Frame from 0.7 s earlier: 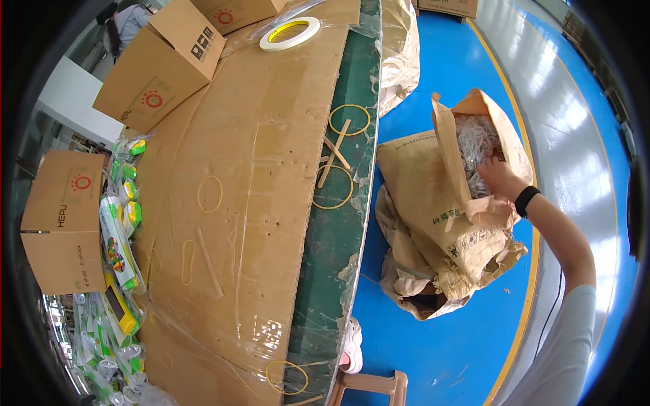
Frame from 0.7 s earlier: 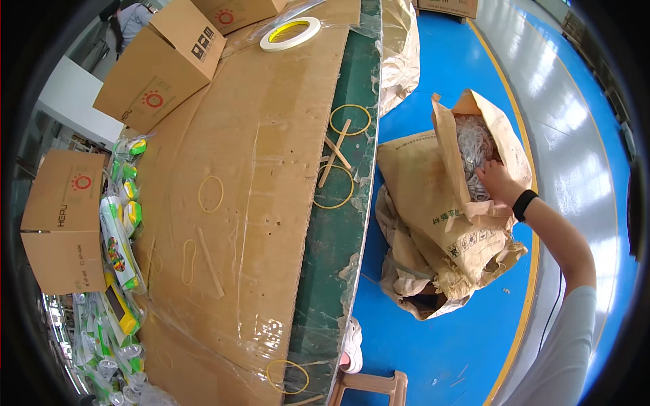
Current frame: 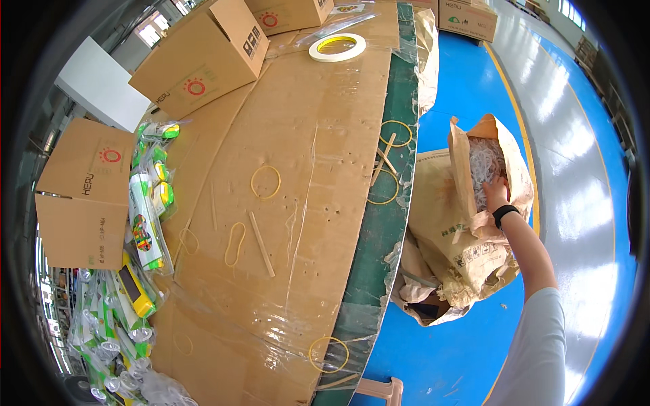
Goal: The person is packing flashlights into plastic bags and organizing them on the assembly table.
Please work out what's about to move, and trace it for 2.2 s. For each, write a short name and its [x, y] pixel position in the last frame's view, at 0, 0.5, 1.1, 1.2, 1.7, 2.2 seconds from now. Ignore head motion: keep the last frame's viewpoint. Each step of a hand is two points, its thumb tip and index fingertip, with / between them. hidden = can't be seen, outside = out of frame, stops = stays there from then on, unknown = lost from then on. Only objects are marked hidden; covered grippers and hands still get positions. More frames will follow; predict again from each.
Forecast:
clear bag of white plastic parts: [486, 168] [486, 167] [484, 169] [483, 169] [487, 164] [485, 154]
right hand: [488, 202]/[488, 188] [486, 201]/[481, 194] [491, 204]/[483, 197] [490, 206]/[484, 199] [501, 184]/[496, 168] [505, 142]/[493, 115]

